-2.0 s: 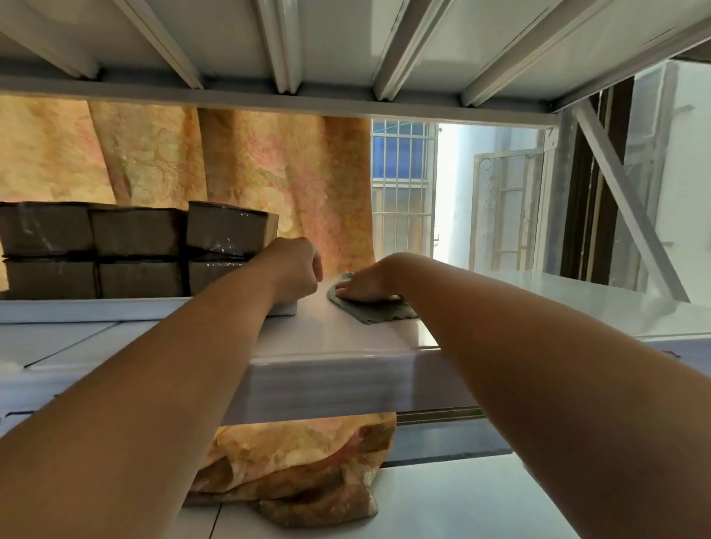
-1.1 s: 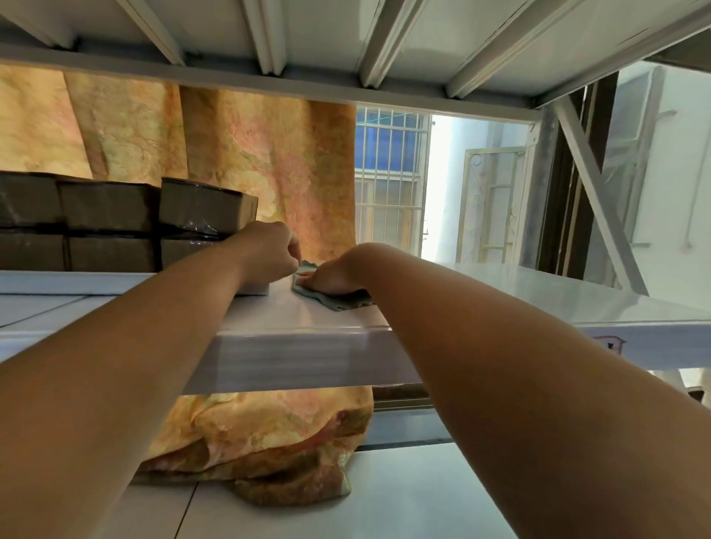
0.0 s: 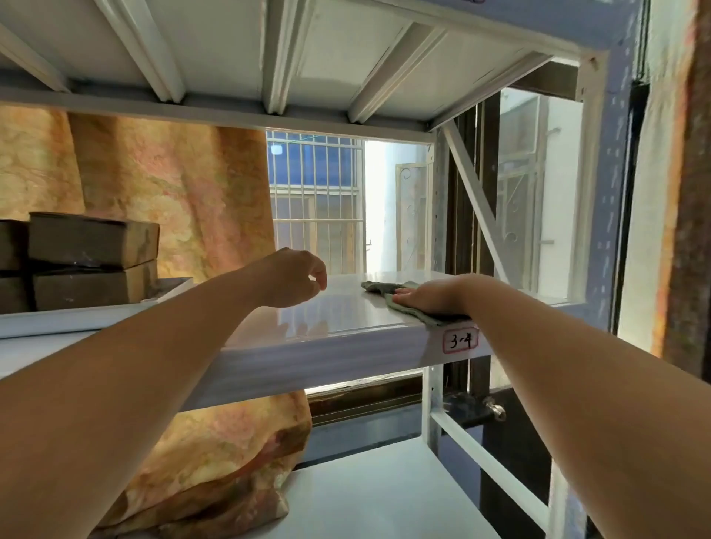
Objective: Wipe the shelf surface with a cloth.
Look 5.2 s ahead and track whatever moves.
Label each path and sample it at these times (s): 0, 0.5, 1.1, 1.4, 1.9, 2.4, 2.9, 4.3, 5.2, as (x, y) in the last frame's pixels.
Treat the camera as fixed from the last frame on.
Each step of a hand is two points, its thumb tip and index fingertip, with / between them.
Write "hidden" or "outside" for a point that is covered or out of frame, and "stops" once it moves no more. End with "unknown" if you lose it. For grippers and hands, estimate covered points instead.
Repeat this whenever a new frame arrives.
green cleaning cloth: (420, 310) (455, 305) (359, 319) (302, 327) (286, 329) (340, 303) (252, 304) (227, 317) (301, 300)
left hand: (315, 277)/(326, 282) (343, 285)/(355, 289) (317, 272)/(339, 278) (242, 291)/(268, 289) (214, 301)/(225, 302) (219, 306)/(228, 304) (224, 307)/(236, 295) (194, 295)/(211, 285) (225, 309)/(232, 314)
right hand: (387, 292)/(398, 297) (436, 292)/(441, 297) (332, 300)/(337, 288) (257, 309)/(258, 307) (221, 315)/(245, 318) (332, 287)/(322, 291) (255, 305)/(264, 306) (214, 306)/(240, 311) (265, 291)/(298, 297)

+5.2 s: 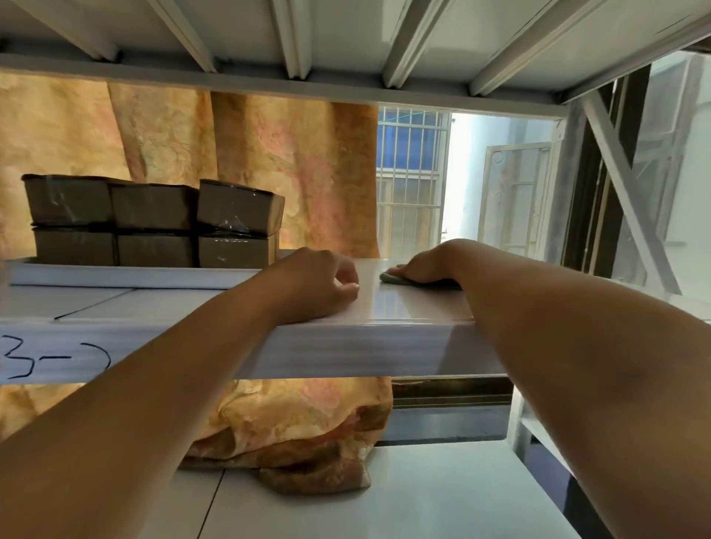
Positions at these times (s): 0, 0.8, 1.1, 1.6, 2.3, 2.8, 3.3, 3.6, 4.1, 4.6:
green cleaning cloth: (417, 282) (508, 294) (452, 299) (512, 289) (388, 272) (396, 269) (522, 281) (568, 291) (562, 299) (464, 295)
left hand: (360, 283)/(362, 288) (368, 289)/(367, 296) (376, 291)/(379, 261) (388, 295)/(392, 260) (356, 254)/(362, 261) (348, 263)/(355, 266) (364, 265)/(368, 269) (409, 270)/(418, 273) (438, 280)/(448, 274) (431, 274)/(453, 259)
right hand: (384, 269)/(410, 279) (491, 283)/(519, 295) (435, 288)/(449, 291) (351, 294)/(351, 302) (353, 265)/(369, 273) (356, 254)/(373, 263) (480, 263)/(506, 271) (522, 272)/(556, 281) (542, 284)/(571, 315) (446, 281)/(461, 294)

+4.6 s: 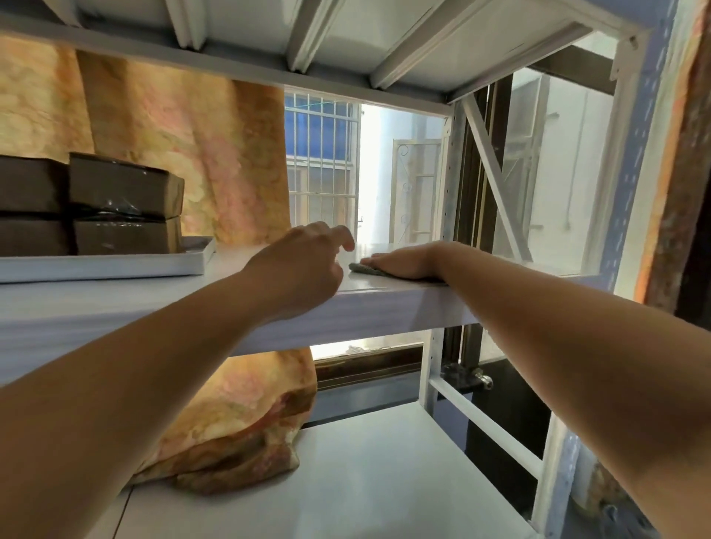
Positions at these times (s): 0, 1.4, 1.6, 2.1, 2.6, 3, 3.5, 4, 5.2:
green cleaning cloth: (372, 271) (277, 291) (338, 280) (460, 265) (473, 262) (453, 254) (385, 232) (356, 241) (296, 284)
left hand: (339, 251)/(358, 237) (350, 212)/(361, 219) (366, 227)/(371, 232) (352, 247)/(357, 251) (355, 255)/(362, 253) (359, 246)/(367, 242) (341, 195)/(339, 187) (315, 240)/(331, 210) (303, 218)/(307, 224)
right hand: (355, 259)/(370, 271) (298, 270)/(287, 255) (325, 266)/(320, 267) (433, 256)/(442, 263) (443, 241)/(465, 243) (453, 256)/(463, 265) (369, 192)/(369, 208) (383, 202)/(374, 205) (290, 264)/(296, 262)

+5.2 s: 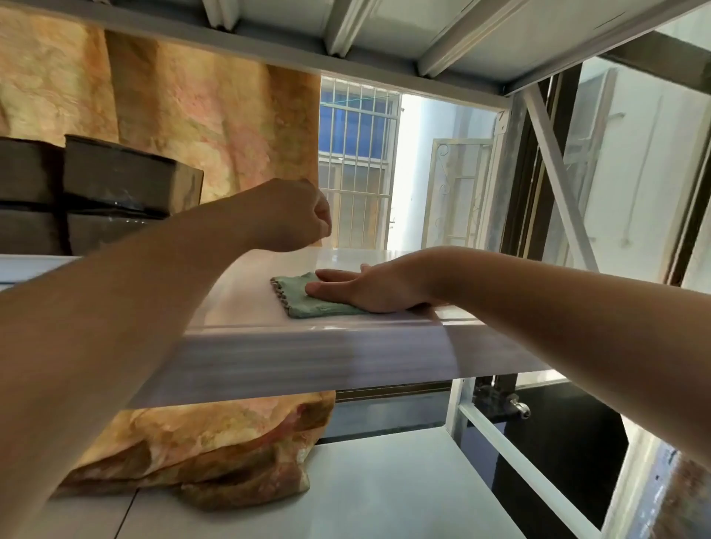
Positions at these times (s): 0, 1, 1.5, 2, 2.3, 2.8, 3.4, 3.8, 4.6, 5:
green cleaning cloth: (317, 300) (336, 257) (361, 271) (413, 307) (438, 315) (419, 294) (420, 266) (435, 267) (483, 293) (440, 298)
left hand: (330, 223)/(334, 229) (300, 239)/(304, 246) (324, 244)/(329, 250) (409, 244)/(411, 246) (456, 254)/(456, 257) (415, 248)/(415, 253) (390, 255)/(393, 269) (391, 260)/(394, 274) (434, 275)/(441, 274) (454, 277)/(450, 259)
right hand: (310, 278)/(318, 272) (297, 256)/(317, 279) (328, 258)/(352, 268) (413, 290)/(401, 278) (442, 294)/(421, 285) (411, 282)/(412, 277) (401, 254)/(426, 258) (417, 258)/(451, 265) (471, 280)/(474, 277) (436, 277)/(427, 274)

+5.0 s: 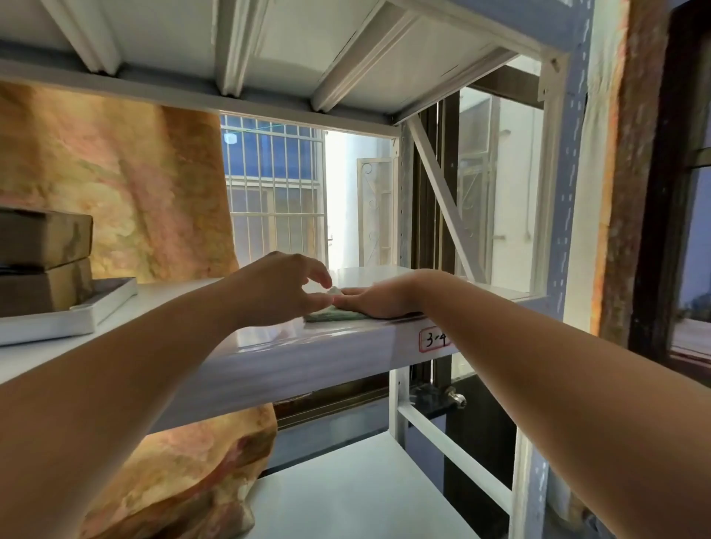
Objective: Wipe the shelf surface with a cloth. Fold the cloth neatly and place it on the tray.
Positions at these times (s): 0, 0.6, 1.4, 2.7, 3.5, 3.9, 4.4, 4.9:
green cleaning cloth: (339, 312) (298, 312) (303, 293) (223, 240) (208, 237) (244, 233) (211, 252) (224, 234)
left hand: (339, 293)/(339, 277) (261, 297)/(250, 298) (215, 273)/(232, 282) (226, 177)/(227, 177) (179, 180)/(169, 162) (196, 195)/(184, 175) (199, 213)/(195, 207) (201, 223)/(201, 222)
right hand: (328, 294)/(329, 292) (326, 267)/(322, 268) (377, 274)/(373, 274) (224, 179)/(224, 159) (237, 214)/(228, 199) (245, 185)/(245, 170) (229, 256)/(222, 246) (230, 209)/(215, 201)

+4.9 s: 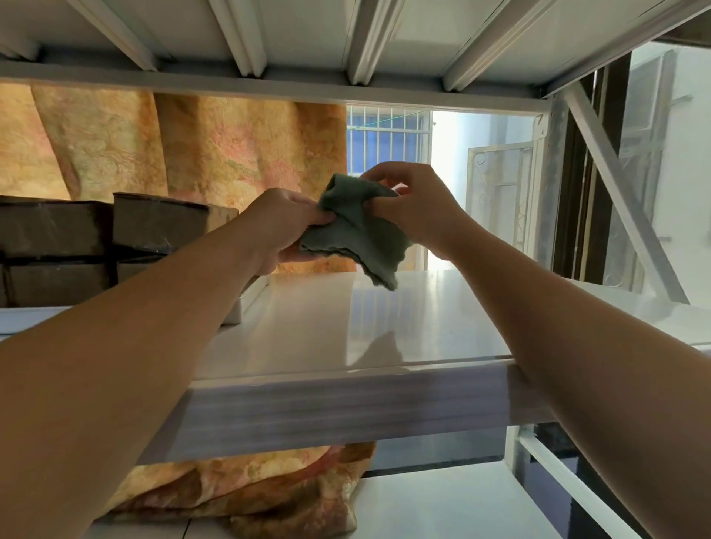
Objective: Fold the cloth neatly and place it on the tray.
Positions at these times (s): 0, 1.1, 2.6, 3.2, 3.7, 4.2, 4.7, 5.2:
green cleaning cloth: (358, 228) (348, 219) (346, 215) (347, 217) (280, 232) (128, 268) (135, 286) (134, 296)
left hand: (336, 216)/(336, 214) (325, 194)/(323, 178) (307, 222)/(324, 201) (323, 213)/(323, 200) (247, 229)/(253, 209) (86, 265)/(96, 246) (94, 284)/(106, 266) (73, 282)/(103, 285)
right hand: (366, 201)/(353, 192) (361, 237)/(355, 227) (371, 204)/(360, 201) (369, 222)/(365, 197) (319, 240)/(303, 221) (180, 274)/(171, 256) (194, 271)/(191, 272) (176, 287)/(203, 302)

